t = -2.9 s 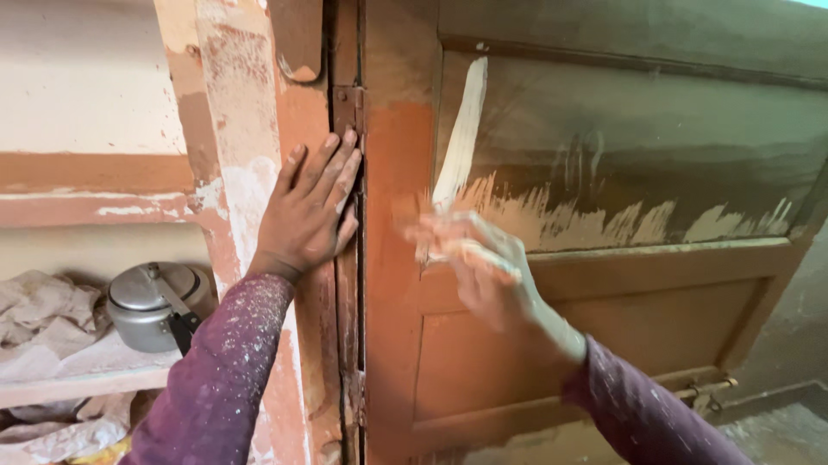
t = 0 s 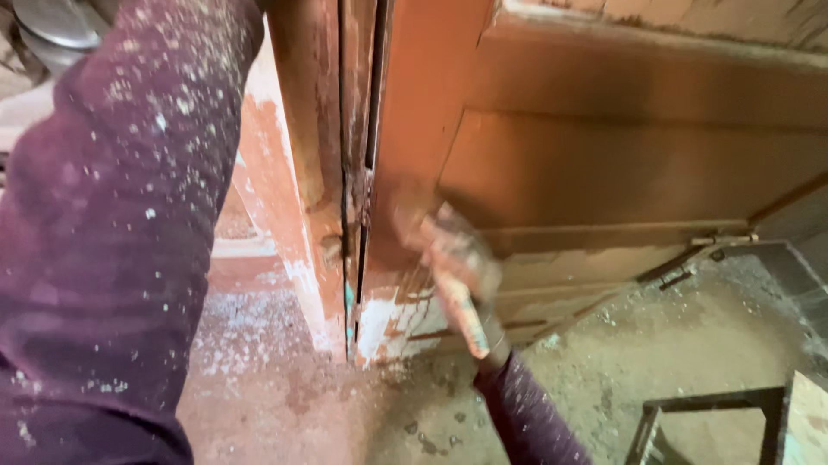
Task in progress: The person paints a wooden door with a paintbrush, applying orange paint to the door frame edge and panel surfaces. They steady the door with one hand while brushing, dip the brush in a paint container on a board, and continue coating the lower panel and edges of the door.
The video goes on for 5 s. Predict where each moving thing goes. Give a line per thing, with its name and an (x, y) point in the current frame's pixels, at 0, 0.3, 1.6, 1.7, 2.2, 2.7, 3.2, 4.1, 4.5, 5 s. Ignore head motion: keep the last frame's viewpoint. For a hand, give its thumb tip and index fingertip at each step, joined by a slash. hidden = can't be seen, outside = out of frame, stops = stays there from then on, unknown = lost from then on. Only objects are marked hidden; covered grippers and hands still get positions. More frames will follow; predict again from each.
paintbrush: (437, 258) (415, 285) (424, 348) (432, 351) (450, 325) (396, 304) (395, 259) (389, 308) stops
right hand: (415, 263)/(412, 251) (405, 277)/(399, 253) (452, 350)/(442, 349) (443, 353)/(419, 360) (439, 331)/(423, 326) (387, 296)/(380, 296) (385, 282)/(372, 279) (380, 310)/(371, 303) (380, 298)/(368, 301) (379, 298)/(366, 303)

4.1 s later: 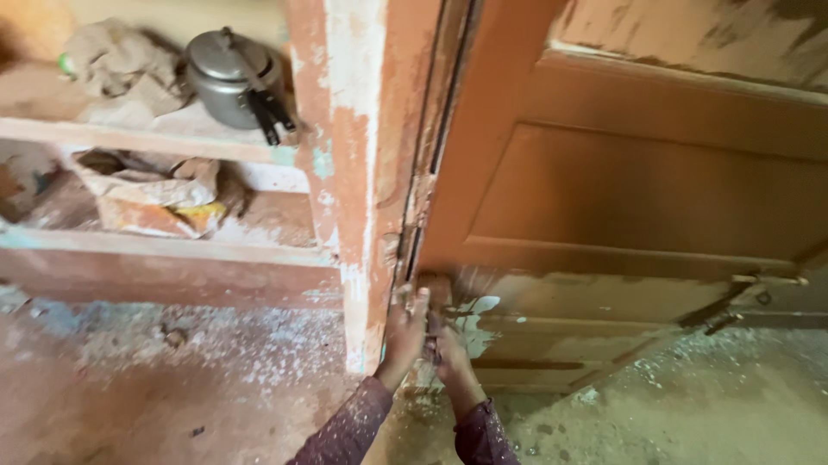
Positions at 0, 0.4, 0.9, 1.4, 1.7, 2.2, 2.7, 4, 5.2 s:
paintbrush: (433, 305) (429, 309) (431, 305) (431, 306) (439, 296) (434, 310) (428, 342) (432, 306) (430, 314)
left hand: (428, 278)/(417, 270) (404, 269)/(404, 256) (397, 283)/(398, 274) (398, 286)/(401, 280) (392, 288)/(392, 280) (396, 292)/(390, 280) (411, 300)/(394, 284) (404, 302)/(379, 286) (396, 302)/(386, 290)
right hand: (426, 306)/(418, 299) (427, 294)/(416, 296) (427, 292)/(414, 298) (429, 296)/(413, 301) (431, 292)/(417, 298) (426, 304)/(413, 313) (427, 309)/(412, 320) (432, 304)/(419, 313) (424, 317)/(433, 316)

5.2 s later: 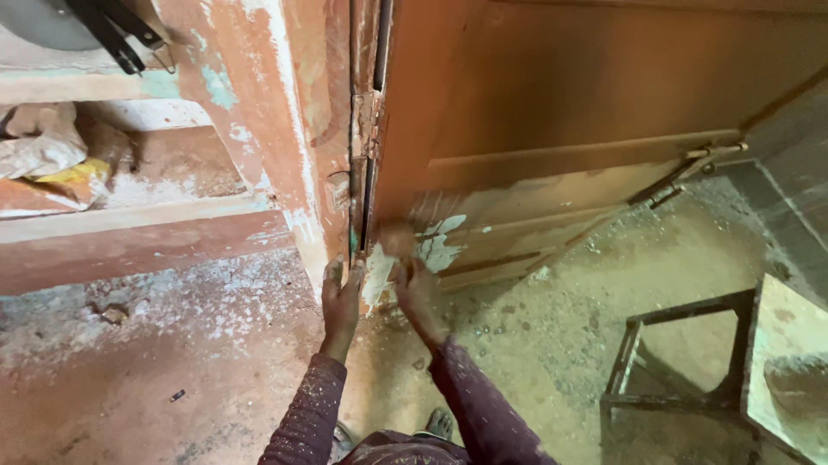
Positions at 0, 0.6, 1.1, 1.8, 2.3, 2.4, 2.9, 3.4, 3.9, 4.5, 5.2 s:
paintbrush: (399, 251) (408, 241) (405, 245) (410, 240) (400, 247) (405, 239) (417, 242) (407, 255) (400, 262) (396, 260) (388, 265)
left hand: (360, 248)/(343, 234) (341, 251)/(337, 240) (365, 250)/(358, 233) (375, 226)/(384, 220) (347, 243)/(360, 238) (344, 247)/(354, 240) (362, 240)/(370, 232) (361, 263)/(363, 248) (359, 274)/(358, 261) (342, 267)/(348, 251) (344, 274)/(347, 256)
right hand: (393, 256)/(401, 251) (402, 251)/(412, 244) (400, 249)/(405, 253) (404, 243)/(409, 240) (384, 244)/(391, 249) (392, 243)/(398, 237) (403, 248)/(413, 237) (397, 255)/(407, 247) (389, 280)/(397, 276) (386, 280)/(397, 266) (381, 274)/(391, 265)

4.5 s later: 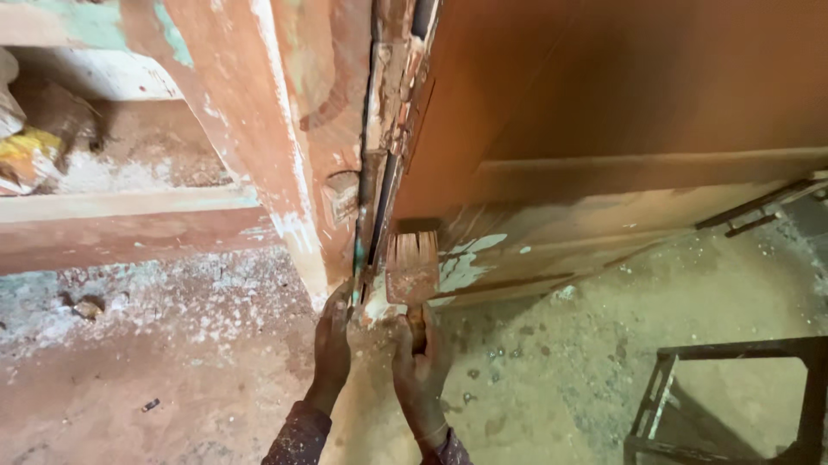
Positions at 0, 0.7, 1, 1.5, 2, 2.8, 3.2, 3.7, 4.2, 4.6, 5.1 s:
paintbrush: (413, 287) (402, 292) (405, 290) (410, 301) (402, 324) (477, 162) (437, 274) (525, 68) (509, 151) (451, 385) (488, 335)
left hand: (342, 291)/(351, 269) (344, 303)/(350, 276) (338, 308)/(343, 278) (348, 289)/(351, 262) (342, 285)/(355, 247) (329, 284)/(358, 235) (329, 294)/(359, 235) (358, 287)/(380, 233) (343, 313)/(364, 275) (373, 337)/(384, 300) (433, 355)/(441, 320)
right hand: (399, 313)/(413, 294) (392, 305)/(406, 292) (396, 307)/(403, 299) (406, 301)/(411, 300) (411, 283)/(418, 277) (464, 194)/(451, 191) (429, 239)/(430, 235) (486, 147)/(473, 156) (474, 221)/(478, 207) (450, 331)/(459, 320) (472, 348)/(500, 303)

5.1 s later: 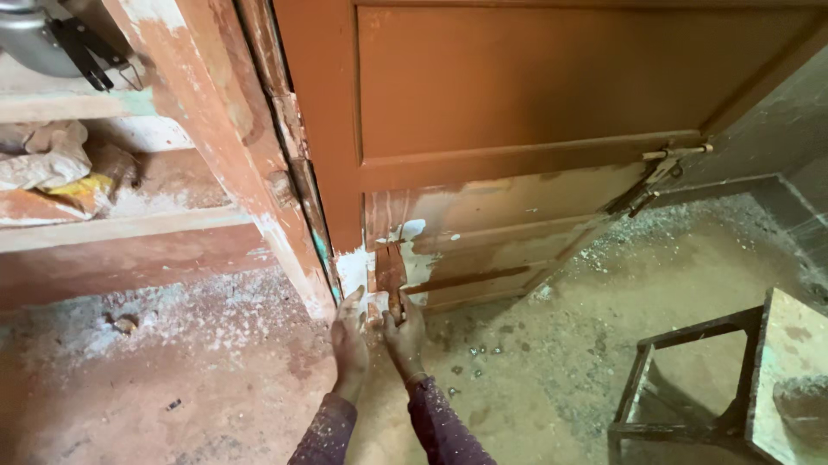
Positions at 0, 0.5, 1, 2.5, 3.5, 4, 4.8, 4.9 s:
paintbrush: (392, 280) (388, 240) (386, 230) (377, 233) (428, 226) (384, 232) (439, 227) (431, 225)
left hand: (348, 290)/(361, 273) (328, 263)/(343, 247) (334, 259)/(350, 243) (338, 255)/(353, 240) (336, 254)/(348, 236) (342, 253)/(355, 236) (369, 255)/(379, 238) (370, 258)/(379, 239)
right hand: (379, 288)/(400, 258) (376, 256)/(393, 230) (384, 240)/(387, 220) (381, 240)/(387, 217) (407, 238)/(416, 216) (386, 253)/(390, 228) (423, 235)/(435, 214) (421, 238)/(433, 218)

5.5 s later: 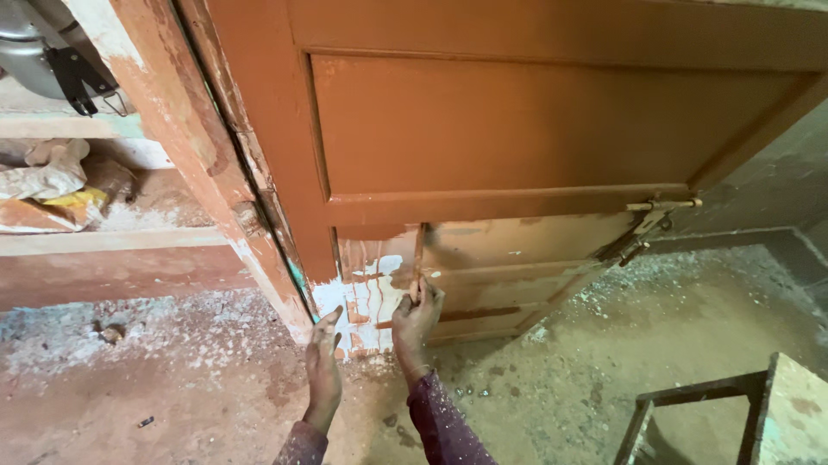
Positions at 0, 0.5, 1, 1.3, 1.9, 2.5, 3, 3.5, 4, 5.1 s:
paintbrush: (418, 264) (375, 263) (390, 264) (409, 259) (392, 267) (411, 259) (439, 258) (420, 259) (464, 262) (397, 266)
left hand: (329, 316)/(341, 298) (331, 288)/(344, 274) (335, 291)/(349, 279) (353, 291)/(361, 276) (368, 297)/(373, 282) (359, 297)/(365, 283) (363, 285)/(375, 276) (352, 284)/(366, 276) (375, 285)/(387, 276) (362, 290)/(361, 278)
right hand: (397, 276)/(412, 251) (371, 275)/(379, 260) (389, 271)/(402, 249) (398, 274)/(408, 258) (398, 275)/(408, 253) (415, 272)/(424, 248) (422, 260)/(432, 252) (418, 266)/(433, 249) (442, 265)/(453, 258) (400, 281)/(406, 254)

